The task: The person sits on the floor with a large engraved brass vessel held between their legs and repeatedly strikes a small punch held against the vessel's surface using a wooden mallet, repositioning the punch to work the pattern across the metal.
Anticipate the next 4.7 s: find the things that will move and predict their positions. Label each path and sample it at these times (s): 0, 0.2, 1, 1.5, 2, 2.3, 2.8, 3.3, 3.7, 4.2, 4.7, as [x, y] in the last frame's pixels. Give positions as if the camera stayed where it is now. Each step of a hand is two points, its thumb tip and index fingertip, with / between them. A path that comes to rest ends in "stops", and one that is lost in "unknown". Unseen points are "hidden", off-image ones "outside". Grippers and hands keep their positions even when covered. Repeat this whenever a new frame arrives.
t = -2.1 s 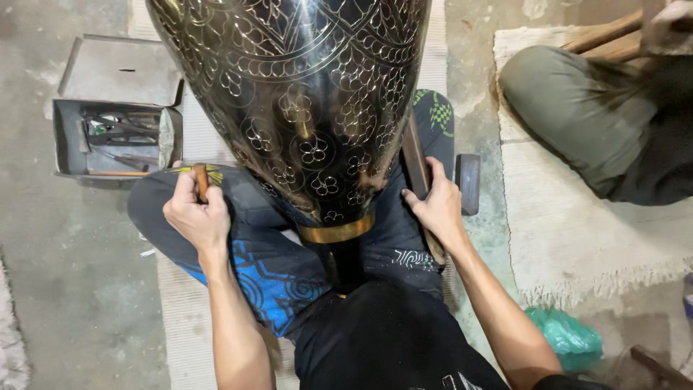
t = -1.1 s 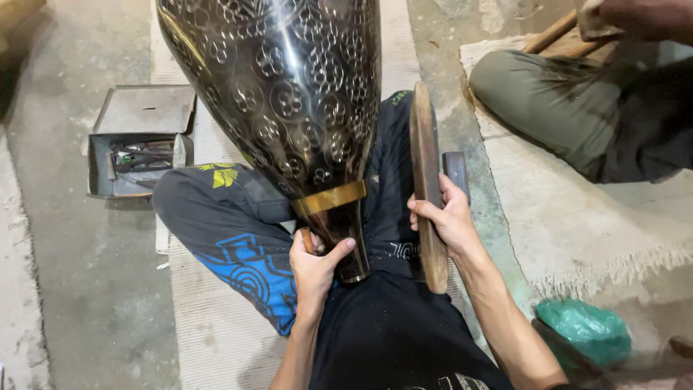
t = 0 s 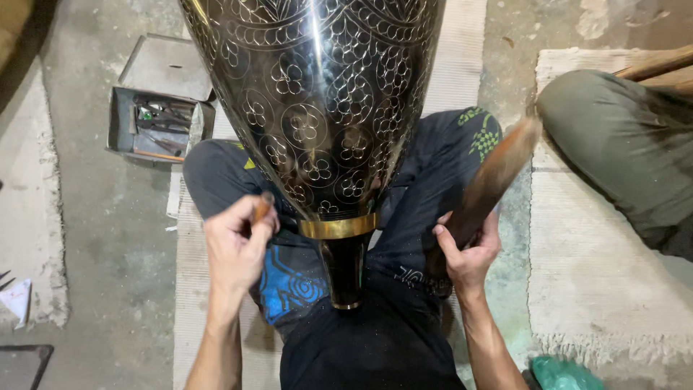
small orange-handled punch: [261, 210] [278, 139] [364, 88] [372, 89] [424, 77] [445, 96] [441, 91] [427, 89] [405, 88] [399, 95] [443, 104]
flat wooden mallet stick: [482, 195] [456, 192] [455, 135] [570, 93] [567, 120] [539, 153] [487, 174] [544, 142] [565, 127] [553, 126] [528, 164]
left hand: [268, 214]/[273, 217] [297, 151]/[289, 139] [377, 98]/[368, 68] [387, 102]/[368, 67] [414, 110]/[430, 59] [430, 122]/[460, 86] [428, 118]/[451, 73] [414, 112]/[430, 78] [404, 111]/[406, 74] [408, 111]/[404, 84] [431, 125]/[449, 97]
right hand: [438, 224]/[456, 205] [426, 220]/[433, 211] [470, 180]/[486, 152] [553, 138]/[557, 98] [576, 163]/[575, 119] [525, 195]/[544, 167] [478, 223]/[495, 196] [549, 172]/[563, 144] [577, 161]/[571, 123] [562, 162]/[557, 141] [511, 198]/[528, 173]

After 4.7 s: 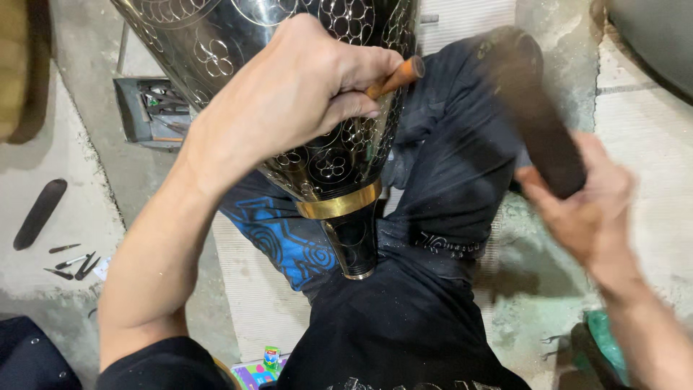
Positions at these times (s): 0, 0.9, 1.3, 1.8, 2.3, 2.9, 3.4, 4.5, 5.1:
small orange-handled punch: [393, 79] [362, 41] [386, 78] [377, 83] [341, 89] [338, 87] [372, 82] [399, 118] [353, 108]
flat wooden mallet stick: [538, 121] [485, 155] [451, 145] [537, 120] [607, 86] [472, 79] [563, 97] [515, 152] [535, 105]
left hand: [384, 108]/[397, 70] [365, 90]/[367, 39] [376, 112]/[401, 59] [363, 115]/[381, 65] [344, 113]/[334, 67] [346, 105]/[328, 72] [367, 110]/[372, 69] [380, 122]/[418, 99] [345, 124]/[347, 96]
right hand: [516, 167]/[537, 133] [457, 211]/[479, 185] [465, 194]/[483, 162] [526, 157]/[556, 120] [579, 133]/[564, 89] [562, 117]/[537, 57] [554, 137]/[567, 90] [504, 201]/[530, 172] [565, 167]/[547, 120]

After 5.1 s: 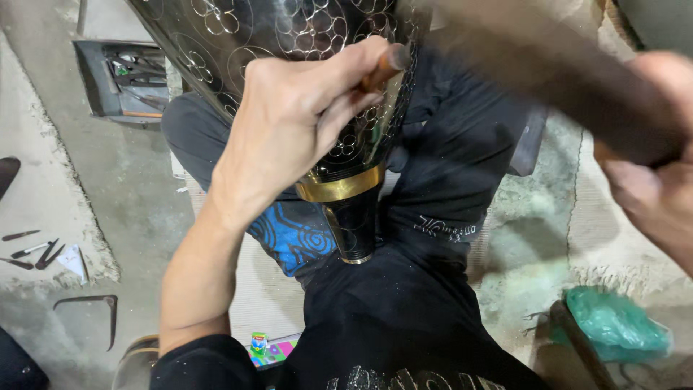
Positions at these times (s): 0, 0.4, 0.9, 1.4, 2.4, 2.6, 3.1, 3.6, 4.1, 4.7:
small orange-handled punch: [384, 70] [335, 98] [389, 66] [427, 82] [419, 105] [420, 115] [393, 96] [337, 92] hidden hidden
flat wooden mallet stick: [563, 76] [511, 72] [490, 76] [513, 116] [550, 152] [539, 157] [503, 127] [541, 60] [362, 124] [426, 75]
left hand: [371, 89]/[382, 55] [346, 99]/[341, 81] [386, 95]/[386, 59] [400, 112]/[427, 78] [392, 119]/[415, 100] [396, 131]/[428, 106] [382, 110]/[393, 92] [335, 114]/[329, 77] [325, 130]/[310, 134] [326, 120]/[309, 131]
right hand: [588, 142]/[576, 91] [606, 111]/[598, 51] [562, 127]/[551, 83] [542, 168]/[564, 129] [477, 198]/[499, 170] [489, 188]/[510, 181] [539, 181]/[540, 146] [591, 113]/[573, 63] [596, 108]/[572, 40] [591, 79]/[590, 17]

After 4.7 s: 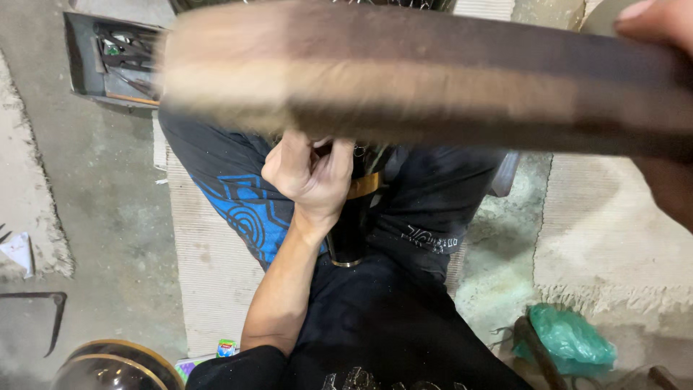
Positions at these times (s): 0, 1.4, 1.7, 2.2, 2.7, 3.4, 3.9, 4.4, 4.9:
small orange-handled punch: hidden [311, 111] [328, 101] [356, 85] [421, 95] [429, 114] [395, 86] [346, 83] [300, 102]
flat wooden mallet stick: [444, 81] [501, 52] [449, 78] [542, 56] [476, 130] [533, 168] [523, 108] [506, 56] [481, 74]
left hand: [344, 112]/[328, 121] [336, 103]/[308, 92] [335, 110]/[322, 123] [359, 95]/[356, 67] [397, 120]/[434, 82] [405, 129]/[436, 109] [384, 104]/[400, 77] [350, 98]/[337, 59] [322, 96]/[294, 70]
right hand: [590, 100]/[598, 44] [599, 72]/[603, 10] [593, 76]/[597, 17] [595, 119]/[602, 72] [491, 182]/[507, 145] [480, 186]/[504, 172] [555, 160]/[580, 110] [597, 111]/[605, 31] [597, 102]/[585, 38]

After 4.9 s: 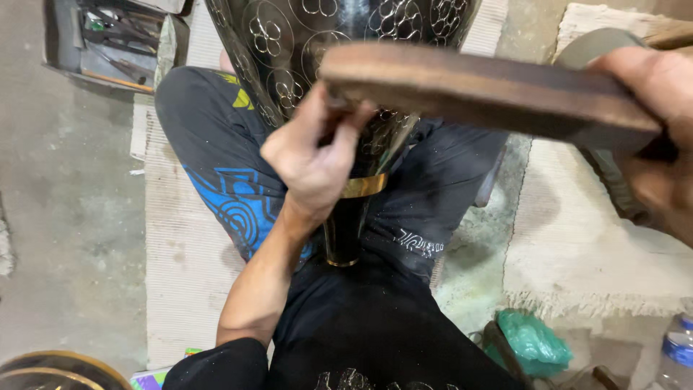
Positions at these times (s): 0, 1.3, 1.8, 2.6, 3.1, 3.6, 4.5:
small orange-handled punch: [338, 104] [420, 55] [448, 118] [426, 86] [409, 78] [321, 80] [363, 61]
flat wooden mallet stick: [498, 95] [607, 102] [547, 166] [627, 153] [531, 88] [511, 68] [568, 17]
left hand: [357, 100]/[339, 74] [407, 91]/[431, 51] [420, 129]/[457, 114] [406, 110]/[433, 76] [398, 107]/[403, 80] [363, 83]/[331, 56] [383, 76]/[363, 53]
right hand: [589, 127]/[588, 76] [558, 176]/[583, 163] [476, 188]/[502, 173] [545, 161]/[587, 153] [593, 139]/[592, 103] [604, 102]/[597, 48] [592, 79]/[593, 14]

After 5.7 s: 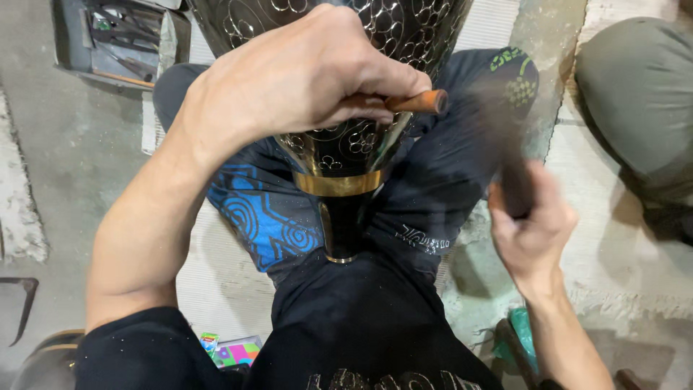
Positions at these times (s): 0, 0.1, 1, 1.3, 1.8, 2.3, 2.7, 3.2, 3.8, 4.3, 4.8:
small orange-handled punch: [415, 103] [413, 80] [423, 107] [396, 70] [354, 51] [297, 56] [324, 45] [359, 30] [413, 52] [424, 91] [427, 78]
flat wooden mallet stick: [507, 152] [486, 158] [562, 158] [606, 100] [573, 46] [530, 21] [486, 20] [567, 15] [627, 126] [521, 178] [456, 154]
left hand: [390, 121]/[421, 92] [399, 105]/[433, 76] [400, 116]/[401, 96] [375, 99]/[406, 59] [349, 89]/[346, 43] [333, 63]/[282, 34] [337, 65]/[302, 41] [365, 59]/outside [391, 84]/[411, 41] [389, 116]/[437, 82] [390, 103]/[427, 80]
right hand: [499, 182]/[524, 168] [486, 189]/[506, 167] [476, 181]/[510, 162] [523, 163]/[555, 153] [591, 139]/[615, 105] [583, 46]/[599, 2] [594, 41]/outside [586, 66]/[597, 34] [554, 148]/[600, 131] [485, 190]/[504, 178] [454, 190]/[479, 166]

